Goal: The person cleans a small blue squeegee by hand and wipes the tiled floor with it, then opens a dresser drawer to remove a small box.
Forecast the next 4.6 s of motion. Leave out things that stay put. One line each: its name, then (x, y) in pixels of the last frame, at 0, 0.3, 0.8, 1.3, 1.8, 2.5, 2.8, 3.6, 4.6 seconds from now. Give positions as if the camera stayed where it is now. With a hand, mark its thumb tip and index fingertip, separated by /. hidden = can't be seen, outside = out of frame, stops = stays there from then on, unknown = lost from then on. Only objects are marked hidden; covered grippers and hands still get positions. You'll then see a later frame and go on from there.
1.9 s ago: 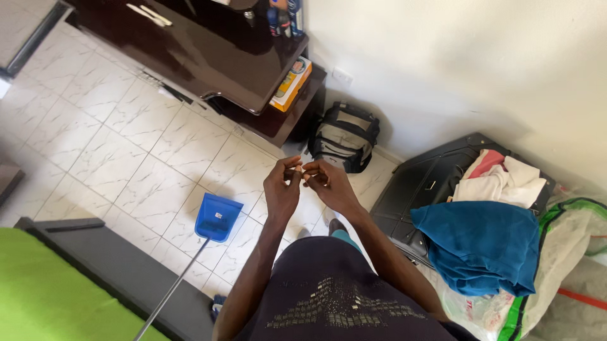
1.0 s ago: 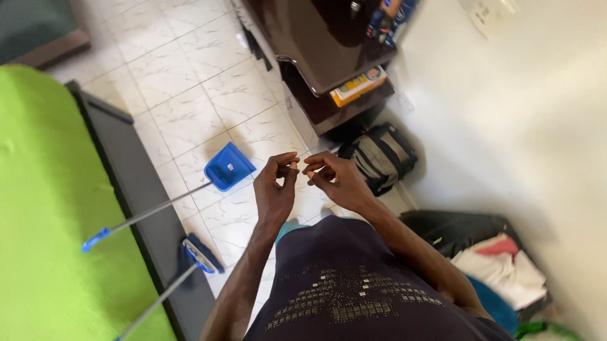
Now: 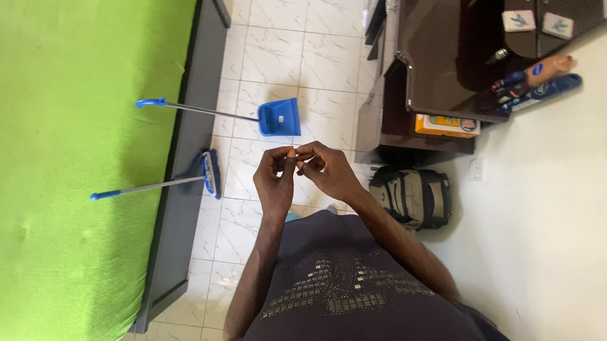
blue long-handled dustpan: (272, 117) (272, 117) (272, 117) (272, 117) (272, 117) (272, 117) (272, 117) (272, 117) (165, 100)
left hand: (293, 154)/(291, 151) (234, 148)/(234, 148) (189, 150)/(195, 149) (168, 128)/(174, 128) (145, 109)/(144, 109) (137, 108)/(133, 101) (139, 106)/(135, 98) (142, 105)/(138, 98) (165, 97)/(160, 91)
right hand: (298, 167)/(297, 153) (257, 152)/(255, 140) (208, 150)/(207, 143) (194, 118)/(192, 114) (175, 102)/(172, 97) (146, 98)/(149, 87) (157, 97)/(163, 87) (156, 100)/(166, 93) (164, 84)/(173, 81)

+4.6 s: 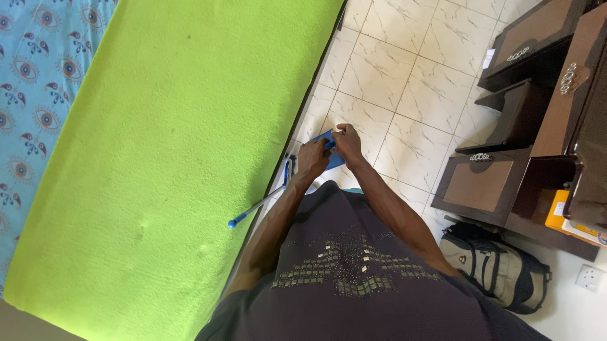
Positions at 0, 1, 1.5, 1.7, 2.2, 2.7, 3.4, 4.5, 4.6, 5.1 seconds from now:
blue long-handled dustpan: (330, 152) (362, 177) (363, 202) (361, 215) (344, 246) (322, 262) (304, 264) (301, 248) stops
left hand: (332, 150)/(327, 141) (412, 211)/(401, 204) (428, 264)/(411, 251) (425, 286)/(407, 274) outside/(371, 331) outside outside (296, 340)/(285, 333) (294, 333)/(284, 325) (274, 302)/(271, 288)
right hand: (332, 134)/(337, 128) (401, 194)/(393, 182) (408, 241)/(399, 233) (396, 262)/(390, 255) (363, 321)/(357, 312) outside outside/(300, 336) outside/(291, 334) (293, 340)/(289, 329) (272, 284)/(268, 268)

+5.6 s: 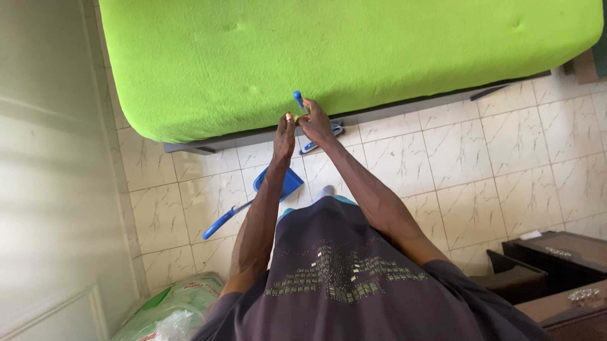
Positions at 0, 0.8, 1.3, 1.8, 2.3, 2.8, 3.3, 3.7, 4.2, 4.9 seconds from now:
blue broom with metal handle: (309, 121) (315, 131) (328, 143) (328, 159) (329, 166) (353, 164) (364, 161) (375, 158) (379, 147) (384, 133)
left hand: (290, 117)/(295, 117) (304, 113)/(306, 110) (313, 138)/(315, 140) (328, 167)/(328, 166) (338, 162)/(338, 163) (368, 157)/(364, 159) (387, 150)/(383, 153) (400, 148)/(396, 151) (412, 127)/(408, 130) (425, 96)/(418, 104)
right hand: (298, 118)/(305, 99) (304, 118)/(312, 107) (328, 143)/(337, 142) (338, 165)/(342, 163) (346, 171)/(348, 168) (382, 171)/(383, 167) (397, 166)/(397, 165) (404, 168)/(406, 164) (424, 144)/(424, 143) (429, 129)/(429, 127)

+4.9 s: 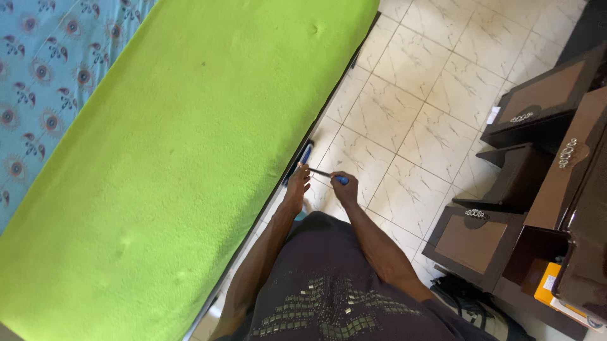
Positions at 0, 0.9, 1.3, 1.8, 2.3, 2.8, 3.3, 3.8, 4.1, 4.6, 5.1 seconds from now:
blue broom with metal handle: (316, 170) (324, 155) (318, 164) (330, 146) (350, 134) (359, 130) (359, 127) (381, 122) (388, 117) (411, 104) (405, 128)
left hand: (303, 167)/(306, 167) (302, 148)/(308, 152) (313, 152)/(318, 154) (322, 136)/(327, 141) (331, 124)/(335, 130) (344, 116)/(346, 124) (356, 111)/(357, 117) (371, 103)/(374, 111) (385, 100)/(383, 108) (406, 67)/(399, 85) (418, 100)/(410, 118)
right hand: (332, 178)/(330, 175) (329, 165)/(331, 161) (325, 175)/(324, 169) (339, 156)/(340, 152) (351, 143)/(350, 140) (362, 142)/(360, 139) (366, 136)/(365, 133) (385, 129)/(383, 125) (385, 131)/(386, 127) (421, 108)/(422, 114) (404, 132)/(407, 134)

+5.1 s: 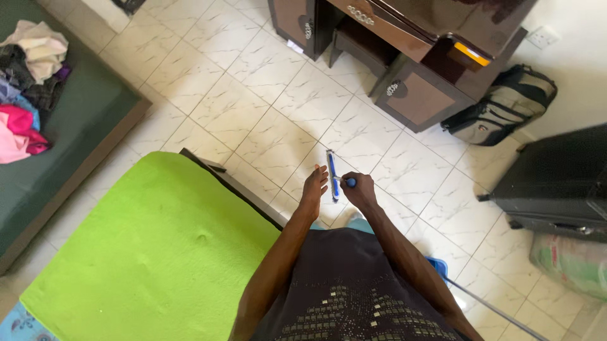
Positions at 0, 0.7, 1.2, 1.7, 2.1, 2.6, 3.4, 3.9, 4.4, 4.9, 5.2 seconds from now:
blue broom with metal handle: (337, 178) (381, 202) (399, 210) (421, 209) (375, 188) (393, 180) (377, 166) (354, 154) (362, 151) (380, 136) (387, 133)
left hand: (316, 167)/(324, 168) (362, 186)/(366, 189) (388, 201)/(390, 204) (389, 192)/(391, 197) (362, 178)/(366, 183) (354, 169)/(359, 175) (338, 146)/(344, 153) (335, 142)/(342, 149) (333, 138)/(341, 145) (349, 129)/(354, 136) (348, 128)/(353, 134)
right hand: (342, 181)/(343, 177) (379, 205)/(385, 203) (406, 219)/(407, 216) (412, 213)/(412, 214) (390, 197)/(389, 196) (391, 186)/(391, 186) (376, 165)/(377, 168) (370, 159)/(370, 162) (369, 149)/(370, 153) (396, 135)/(394, 140) (392, 130)/(393, 136)

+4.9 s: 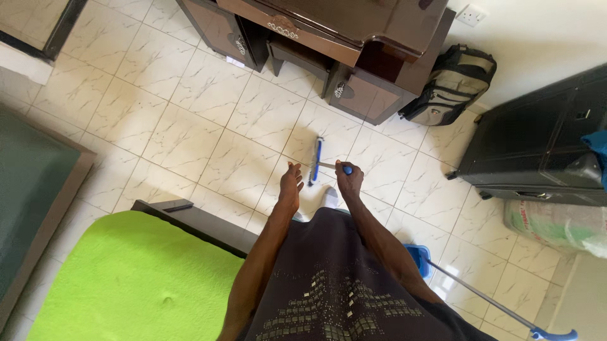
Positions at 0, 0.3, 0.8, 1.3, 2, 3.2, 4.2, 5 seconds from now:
blue broom with metal handle: (322, 164) (331, 157) (325, 150) (344, 139) (352, 123) (302, 99) (288, 88) (285, 80)
left hand: (289, 164)/(299, 166) (288, 163)/(298, 164) (301, 150)/(311, 150) (308, 139)/(317, 141) (305, 127)/(314, 130) (274, 84)/(287, 89) (268, 77)/(282, 82) (265, 81)/(278, 84)
right hand: (337, 161)/(339, 164) (335, 154)/(337, 158) (347, 144)/(346, 149) (350, 136)/(351, 143) (351, 122)/(353, 126) (314, 92)/(316, 98) (299, 80)/(302, 87) (284, 69)/(290, 76)

